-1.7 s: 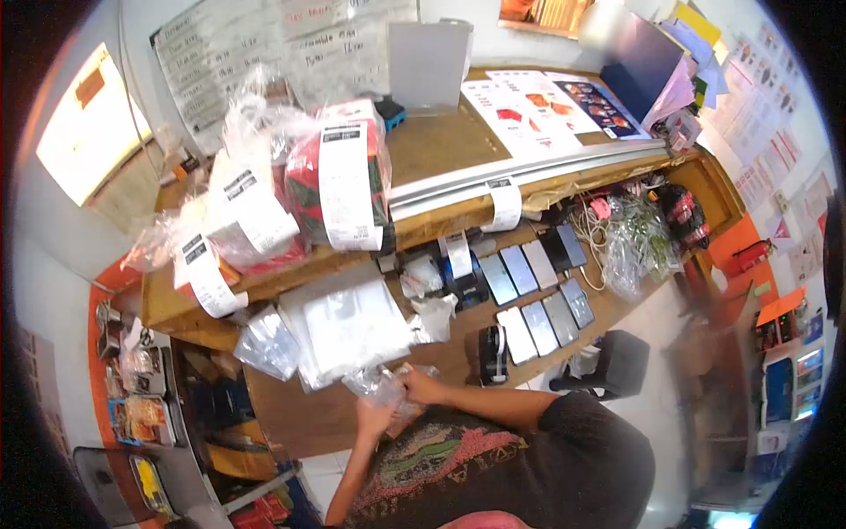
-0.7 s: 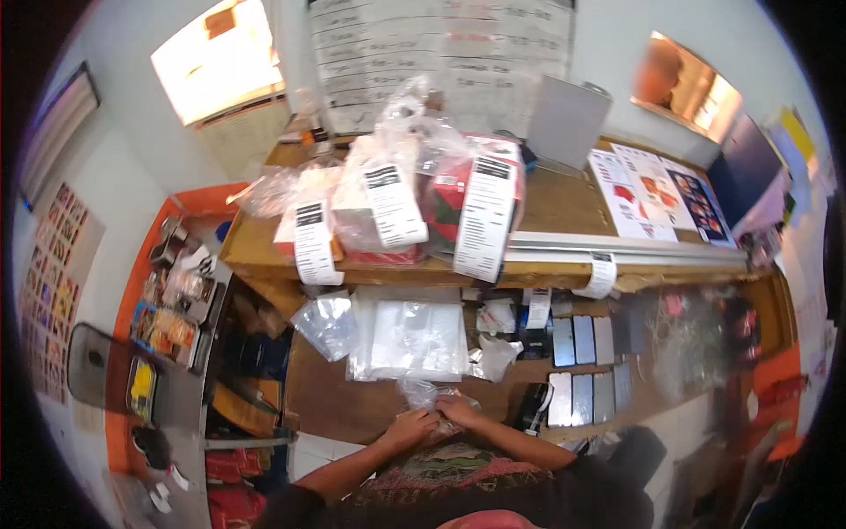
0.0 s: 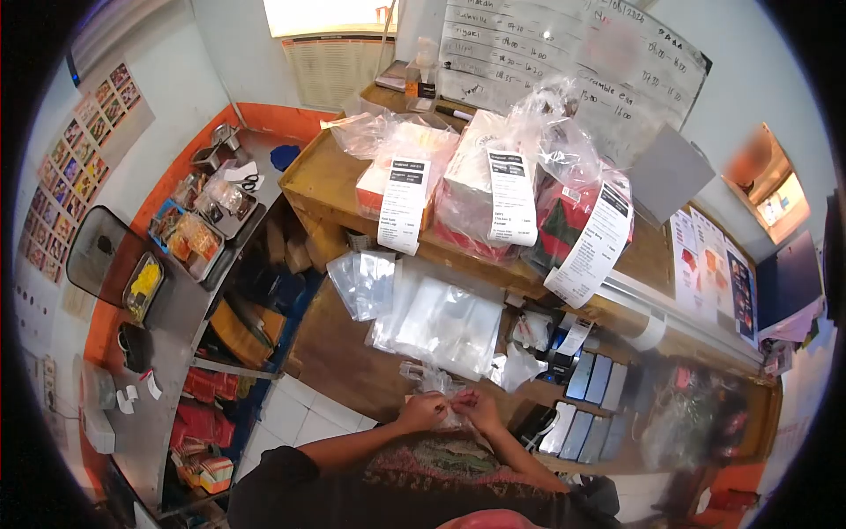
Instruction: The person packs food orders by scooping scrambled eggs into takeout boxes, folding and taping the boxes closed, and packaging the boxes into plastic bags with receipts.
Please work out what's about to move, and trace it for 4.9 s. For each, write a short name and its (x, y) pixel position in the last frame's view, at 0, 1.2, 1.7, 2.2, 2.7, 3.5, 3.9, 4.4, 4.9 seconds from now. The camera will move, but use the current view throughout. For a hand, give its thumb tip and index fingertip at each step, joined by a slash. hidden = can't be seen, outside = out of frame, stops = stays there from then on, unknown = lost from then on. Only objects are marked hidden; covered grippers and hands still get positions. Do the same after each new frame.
bagged orange and white box with receipt: (400, 175) (400, 175) (400, 175) (400, 175) (400, 175) (392, 142) (637, 220) (728, 272) (723, 294)
left hand: (445, 409)/(446, 405) (444, 411)/(443, 407) (445, 410)/(444, 406) (446, 414)/(443, 411) (445, 410)/(444, 407) (415, 404)/(419, 398) unknown
right hand: (455, 405)/(459, 396) (451, 407)/(454, 396) (453, 405)/(455, 396) (451, 409)/(452, 398) (448, 395)/(447, 381) (416, 69)/(431, 68) unknown

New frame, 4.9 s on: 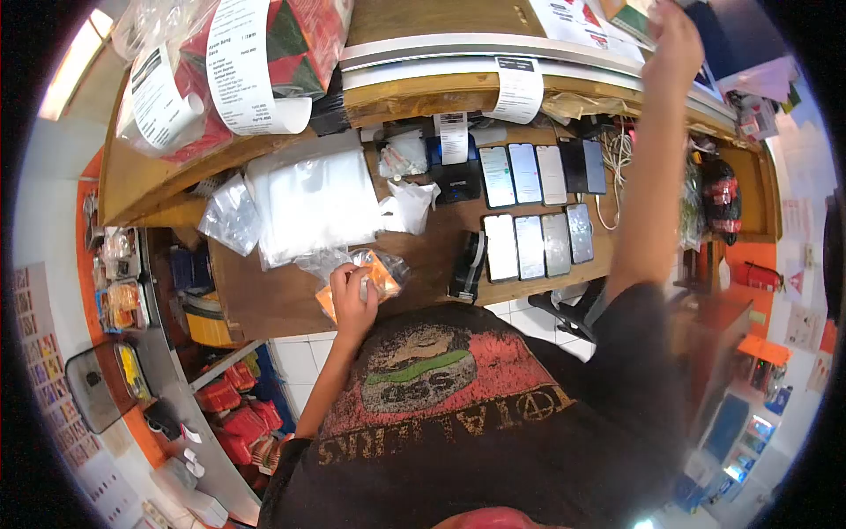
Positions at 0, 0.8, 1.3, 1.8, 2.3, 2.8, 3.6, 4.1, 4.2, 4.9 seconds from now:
orange takeout box in clear plastic bag: (360, 284) (361, 286) (361, 286) (361, 286) (361, 286) (360, 287) (314, 305) (127, 181) (123, 168) (123, 167)
white printed receipt: (518, 89) (461, 318) (457, 324) (459, 324) (432, 320) (342, 311) (212, 251) (134, 204) (130, 182) (124, 177)
white printed receipt: (453, 140) (453, 140) (453, 140) (453, 140) (453, 140) (453, 140) (453, 140) (453, 140) (453, 140) (448, 202)
left hand: (369, 283)/(368, 271) (438, 314)/(445, 305) (451, 315)/(459, 311) (462, 311)/(460, 317) (428, 309)/(426, 310) (332, 304)/(331, 298) (325, 347)/(323, 331) (138, 232)/(140, 222) (127, 214)/(126, 210) (429, 236)/(432, 210)
right hand: (662, 9)/(663, 10) (484, 294)/(485, 287) (472, 310)/(470, 315) (450, 339)/(448, 344) (428, 340)/(429, 341) (352, 330)/(358, 328) (341, 340)/(341, 319) (266, 257)/(259, 244) (368, 200)/(363, 199) (423, 234)/(420, 224)

